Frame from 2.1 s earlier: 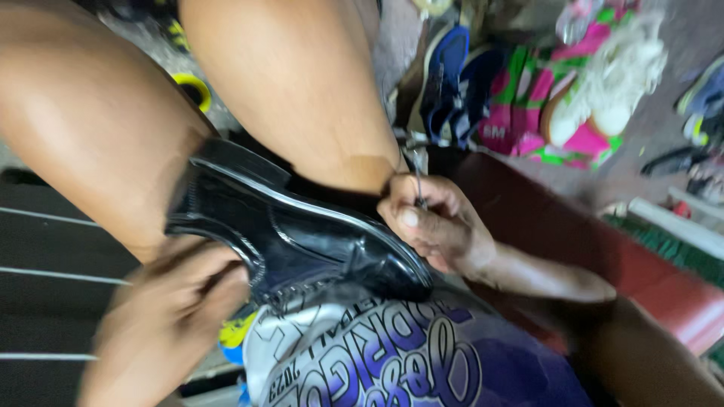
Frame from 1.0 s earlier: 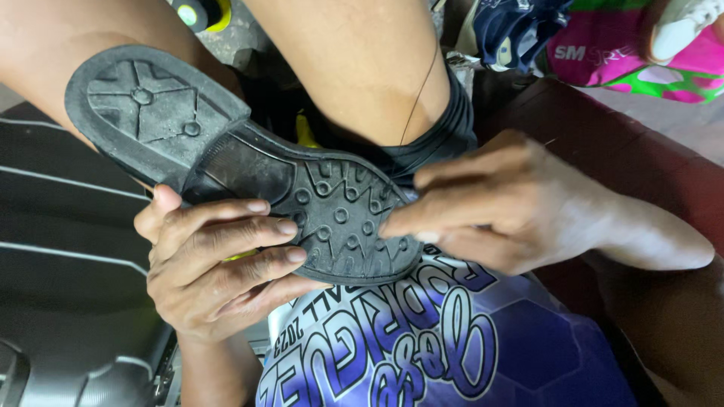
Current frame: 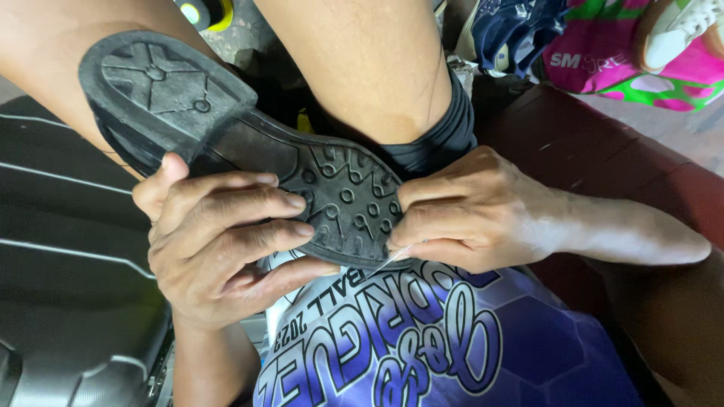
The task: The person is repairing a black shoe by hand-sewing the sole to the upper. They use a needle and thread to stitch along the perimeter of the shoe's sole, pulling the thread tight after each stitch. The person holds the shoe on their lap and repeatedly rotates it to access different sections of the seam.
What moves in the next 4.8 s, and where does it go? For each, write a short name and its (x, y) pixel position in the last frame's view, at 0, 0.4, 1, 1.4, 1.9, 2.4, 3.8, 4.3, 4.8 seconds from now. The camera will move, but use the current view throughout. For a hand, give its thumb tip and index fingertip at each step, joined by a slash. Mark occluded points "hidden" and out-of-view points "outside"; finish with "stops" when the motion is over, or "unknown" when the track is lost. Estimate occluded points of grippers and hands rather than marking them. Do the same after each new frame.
black leather dress shoe: (249, 158) (255, 157) (257, 140) (252, 124) (251, 102) (239, 110) (281, 145) (289, 125) (278, 118)
stitching awl with wooden handle: (390, 259) (397, 247) (406, 229) (412, 217) (426, 210) (435, 213) hidden hidden hidden
left hand: (341, 261)/(298, 232) (345, 266)/(302, 230) (369, 270)/(326, 202) (390, 251)/(345, 152) (407, 243)/(376, 139) (399, 241)/(375, 129) (271, 243)/(314, 155) (287, 233)/(334, 182) (292, 228)/(339, 177)
right hand: (403, 261)/(396, 244) (423, 235)/(399, 228) (454, 248)/(402, 230) (469, 224)/(416, 210) (447, 227)/(411, 204) (434, 235)/(412, 207) (476, 198)/(426, 181) (451, 201)/(423, 170) (444, 196)/(420, 171)

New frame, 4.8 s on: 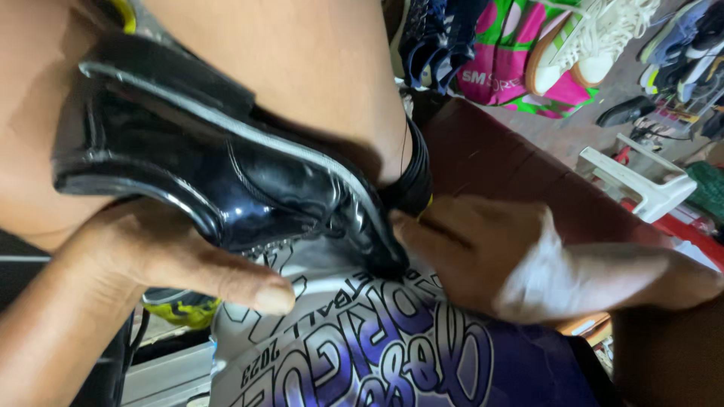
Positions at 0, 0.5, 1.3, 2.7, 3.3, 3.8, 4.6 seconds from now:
black leather dress shoe: (238, 170) (275, 186) (300, 199) (281, 194) (267, 202) (267, 228) (232, 216)
black sewing thread: hidden hidden (104, 283) (85, 232) (76, 239) (68, 245) (27, 238)
left hand: (271, 301)/(308, 225) (222, 239)/(187, 251) outside (247, 239)/(243, 225) (283, 239)/(289, 188) (283, 251)/(286, 229) (263, 246)/(262, 219)
right hand: (421, 240)/(399, 220) (426, 204)/(403, 203) (465, 244)/(415, 206) (453, 219)/(407, 226) (447, 233)/(397, 196) (448, 241)/(398, 192) (412, 216)/(372, 172)

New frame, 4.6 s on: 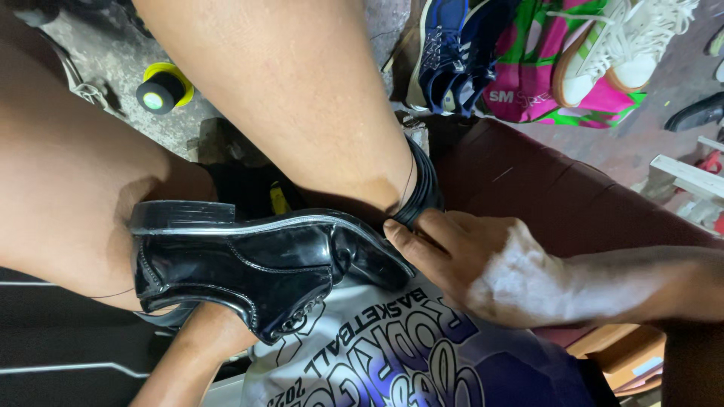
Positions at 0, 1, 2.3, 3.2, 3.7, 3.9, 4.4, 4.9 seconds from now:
black leather dress shoe: (271, 266) (277, 262) (267, 258) (264, 251) (269, 240) (269, 240) (232, 235) (241, 229)
stitching awl with wooden handle: hidden hidden hidden (428, 210) (459, 194) stops
black sewing thread: (113, 296) (113, 287) (92, 289) (86, 287) (134, 283) (125, 282) (416, 221) (432, 239)
left hand: (301, 289)/(299, 262) (301, 292)/(298, 265) (287, 286)/(287, 264) (279, 272)/(279, 237) (198, 302)/(178, 282) (377, 314)/(334, 273) (419, 232)/(409, 223) (423, 262)/(429, 222)
right hand: (436, 262)/(393, 225) (450, 277)/(396, 237) (417, 232)/(412, 225) (414, 242)/(461, 194) (441, 222)/(500, 189) (440, 222)/(501, 190) (435, 242)/(473, 202) (457, 258)/(418, 215)

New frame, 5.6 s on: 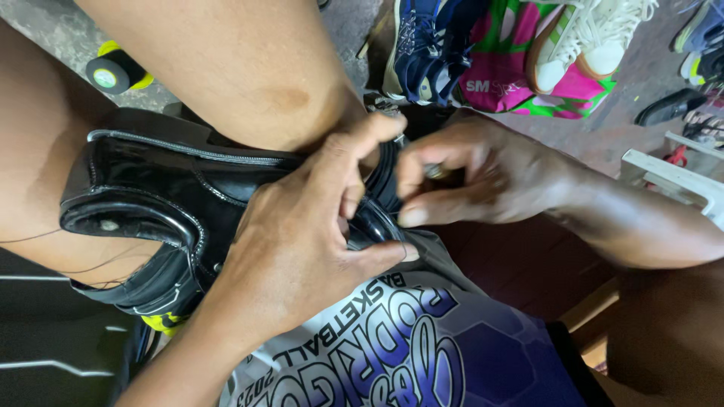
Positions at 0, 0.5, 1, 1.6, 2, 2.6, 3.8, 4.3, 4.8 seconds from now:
black leather dress shoe: (209, 198) (215, 199) (199, 197) (185, 188) (185, 188) (225, 215) (229, 207) (266, 222) (210, 263)
stitching awl with wooden handle: (437, 172) hidden hidden hidden (401, 174) (396, 181) (442, 170) (430, 149) hidden
black sewing thread: (402, 232) (352, 163) (347, 210) (41, 265) (32, 246) (101, 237) (25, 247) (66, 254) (59, 318)
left hand: (404, 257)/(387, 114) (409, 271)/(346, 85) (401, 272)/(337, 86) (302, 275)/(238, 199) (208, 286)/(161, 251) outside (152, 252)/(136, 270) (209, 275)/(199, 269) (223, 299)/(198, 302)
right hand: (417, 220)/(426, 209) (424, 48)/(432, 49) (510, 10)/outside (462, 196)/(414, 147) (394, 219)/(374, 148) (373, 230)/(362, 157) (437, 214)/(402, 137) (413, 160)/(427, 180) (336, 238)/(360, 240)

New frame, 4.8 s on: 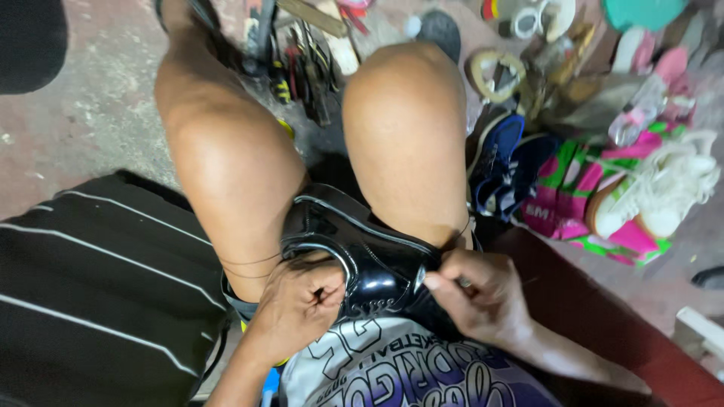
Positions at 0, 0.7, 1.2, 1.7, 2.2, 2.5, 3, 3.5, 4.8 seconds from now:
black leather dress shoe: (364, 260) (431, 310) (439, 285) (437, 275) (450, 257) (446, 250) (444, 245) (436, 239) (445, 230)
black sewing thread: (251, 266) (206, 324) (206, 324) hidden hidden hidden hidden hidden hidden
left hand: (334, 296)/(321, 291) (414, 373)/(403, 364) (169, 199)/(87, 172) (201, 109)/(169, 76) (210, 79)/(200, 57) (214, 77)/(206, 63) (217, 64)/(206, 43) (194, 94)/(161, 83) (197, 76)/(155, 53)
right hand: (434, 276)/(452, 284) (487, 294)/(435, 252) (486, 282)/(451, 256) (489, 280)/(456, 251) (510, 267)/(475, 251) (513, 265)/(473, 250) (510, 262)/(466, 251) (507, 258)/(469, 255) (496, 250)/(462, 255)

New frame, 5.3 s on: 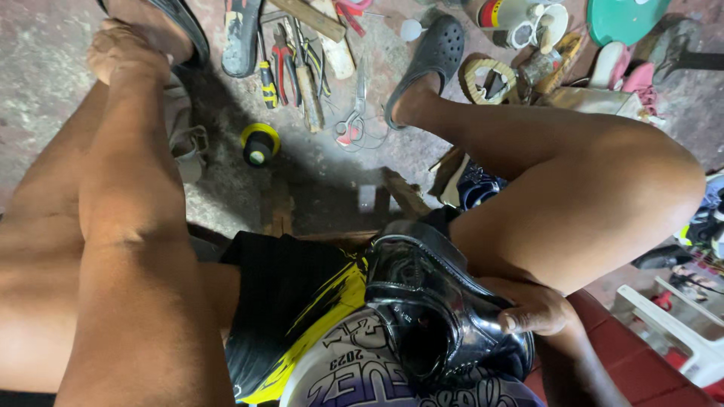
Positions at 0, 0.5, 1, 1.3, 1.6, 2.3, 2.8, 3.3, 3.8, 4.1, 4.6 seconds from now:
black leather dress shoe: (447, 311) (440, 321) (432, 306) (432, 301) (425, 311) (410, 295) (432, 365) (437, 365) (359, 351) (405, 365) (389, 325)
stitching awl with wooden handle: hidden hidden hidden hidden hidden hidden hidden hidden (477, 387) (511, 375) (534, 391)
left hand: (173, 52)/(116, 9) (155, 27)/(84, 2) (169, 41)/(122, 10) (191, 29)/(130, 8) (133, 50)/(69, 6) (167, 108)/(164, 77) outside/(395, 402) outside/(437, 376) (314, 404)/(286, 263) outside/(321, 282) (352, 355)/(318, 305)
right hand: (509, 327)/(460, 294) (511, 340)/(455, 293) (485, 333)/(457, 283) (495, 335)/(455, 289) (489, 343)/(449, 293) (459, 303)/(418, 276) (452, 362)/(412, 309) (520, 354)/(438, 307) outside/(442, 341) outside/(471, 338) outside/(504, 346)

